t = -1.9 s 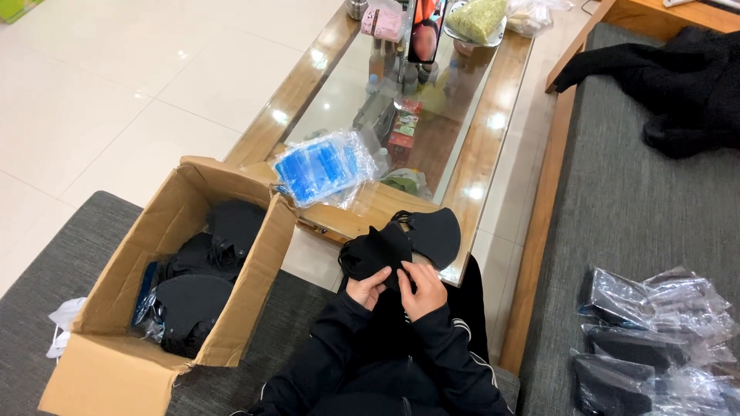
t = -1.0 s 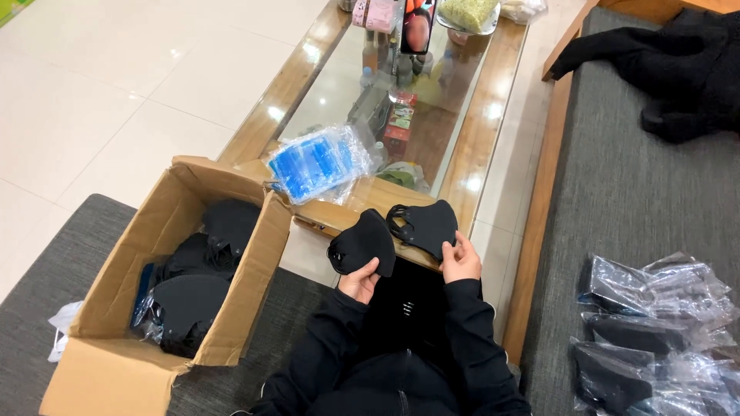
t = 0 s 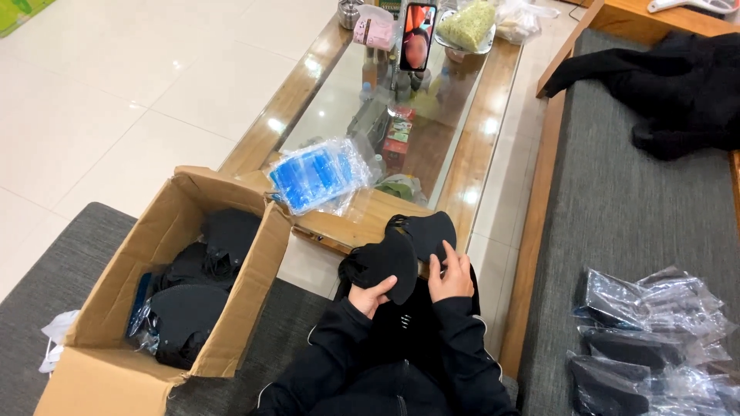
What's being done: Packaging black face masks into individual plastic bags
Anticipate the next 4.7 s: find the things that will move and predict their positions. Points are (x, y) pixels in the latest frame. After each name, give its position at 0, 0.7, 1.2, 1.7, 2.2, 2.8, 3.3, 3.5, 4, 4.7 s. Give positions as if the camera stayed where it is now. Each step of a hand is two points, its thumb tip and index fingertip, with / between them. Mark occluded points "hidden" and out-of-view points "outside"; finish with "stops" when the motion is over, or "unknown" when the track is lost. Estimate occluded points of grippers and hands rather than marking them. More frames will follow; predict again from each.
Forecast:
stack of black face masks: (382, 263) (375, 271) (372, 266) (361, 254) (372, 259) (372, 260) (375, 261) (380, 268) (374, 271) (368, 259)
left hand: (397, 278)/(378, 259) (403, 284)/(382, 265) (394, 282)/(381, 261) (375, 267)/(368, 254) (386, 276)/(370, 254) (386, 274)/(368, 255) (391, 275)/(373, 256) (399, 283)/(379, 262) (402, 282)/(386, 269) (384, 273)/(364, 254)
right hand: (435, 254)/(444, 243) (402, 268)/(404, 257) (401, 276)/(402, 268) (439, 247)/(443, 246) (446, 250)/(457, 242) (434, 253)/(442, 243) (396, 271)/(411, 244) (403, 262)/(413, 235) (403, 261)/(402, 256) (392, 276)/(392, 270)

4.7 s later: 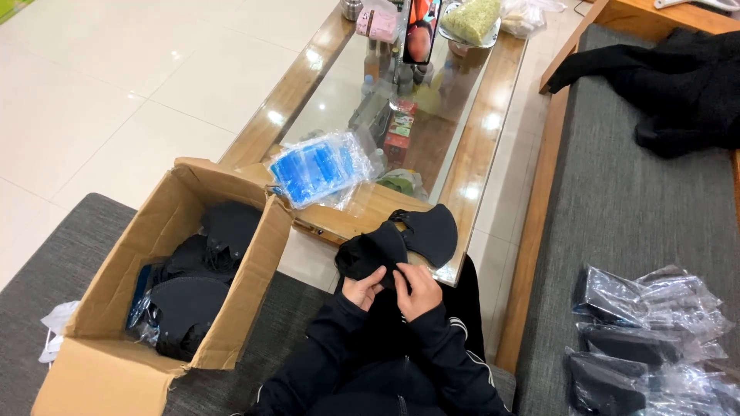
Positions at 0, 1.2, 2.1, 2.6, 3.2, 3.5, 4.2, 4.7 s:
left hand: (387, 268)/(367, 249) (383, 267)/(370, 249) (383, 265)/(369, 249) (398, 277)/(382, 256) (405, 279)/(387, 259) (390, 271)/(372, 251) (379, 267)/(368, 251) (383, 272)/(370, 254)
right hand: (396, 271)/(395, 265) (442, 251)/(460, 238) (425, 252)/(436, 236) (402, 263)/(416, 236) (404, 261)/(406, 253) (398, 270)/(399, 263) (440, 248)/(444, 243) (444, 250)/(458, 237)

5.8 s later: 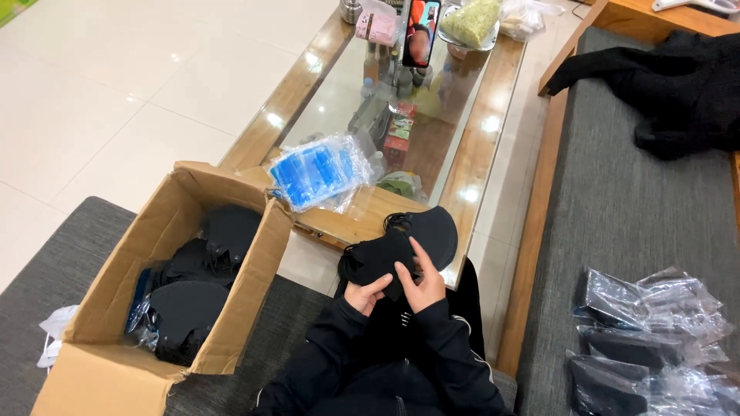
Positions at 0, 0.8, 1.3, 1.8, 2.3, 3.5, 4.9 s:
stack of black face masks: (378, 259) (376, 269) (369, 262) (370, 259) (363, 252) (379, 266) (374, 271)
left hand: (393, 274)/(375, 252) (408, 281)/(393, 266) (391, 272)/(378, 257) (391, 277)/(373, 257) (376, 270)/(366, 254) (395, 280)/(374, 259) (395, 289)/(392, 266)
right hand: (399, 265)/(414, 239) (408, 260)/(406, 246) (396, 269)/(399, 260) (402, 267)/(401, 262) (440, 249)/(444, 247) (429, 250)/(437, 239) (402, 253)/(402, 246)

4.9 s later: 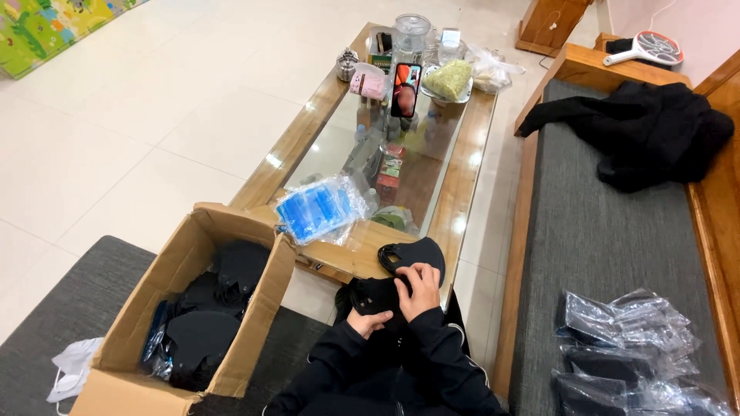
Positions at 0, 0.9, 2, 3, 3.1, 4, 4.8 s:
left hand: (392, 312)/(389, 292) (387, 301)/(375, 289) (379, 297)/(372, 284) (382, 296)/(379, 284) (384, 297)/(380, 284) (395, 309)/(390, 291) (388, 302)/(372, 288)
right hand: (398, 277)/(398, 272) (391, 299)/(387, 289) (429, 270)/(437, 268) (429, 268)/(438, 258) (416, 272)/(423, 261) (404, 278)/(401, 270) (394, 294)/(397, 288)

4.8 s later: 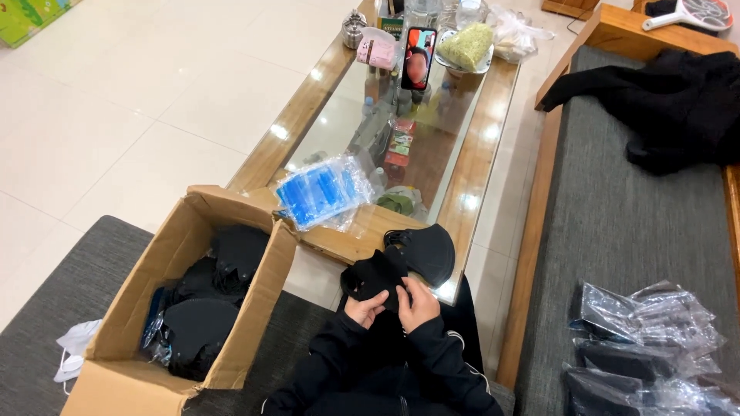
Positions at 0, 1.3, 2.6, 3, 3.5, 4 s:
left hand: (390, 292)/(375, 275) (382, 293)/(375, 277) (392, 297)/(378, 273) (393, 302)/(389, 282) (387, 297)/(386, 281) (387, 297)/(383, 278)
right hand: (397, 286)/(400, 279) (443, 264)/(452, 254) (400, 287)/(409, 261) (404, 277)/(405, 256) (398, 286)/(400, 278) (401, 289)/(403, 282)

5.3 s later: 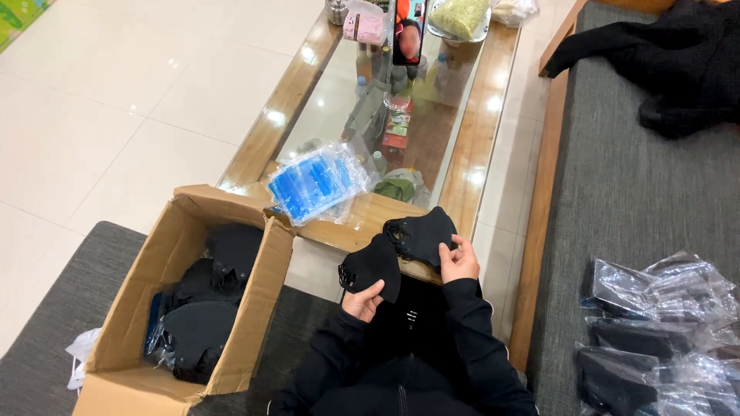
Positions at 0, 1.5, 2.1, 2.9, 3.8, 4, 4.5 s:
black face mask: hidden hidden hidden hidden (409, 238) (424, 234) (425, 237)
left hand: (383, 283)/(372, 266) (388, 282)/(375, 262) (402, 289)/(392, 270) (384, 279)/(375, 264) (382, 280)/(373, 266) (378, 285)/(373, 275) (383, 282)/(374, 268)
right hand: (443, 245)/(452, 238) (400, 272)/(406, 246) (404, 265)/(399, 253) (391, 282)/(389, 266) (430, 250)/(431, 246) (441, 243)/(443, 244) (443, 247)/(452, 237)

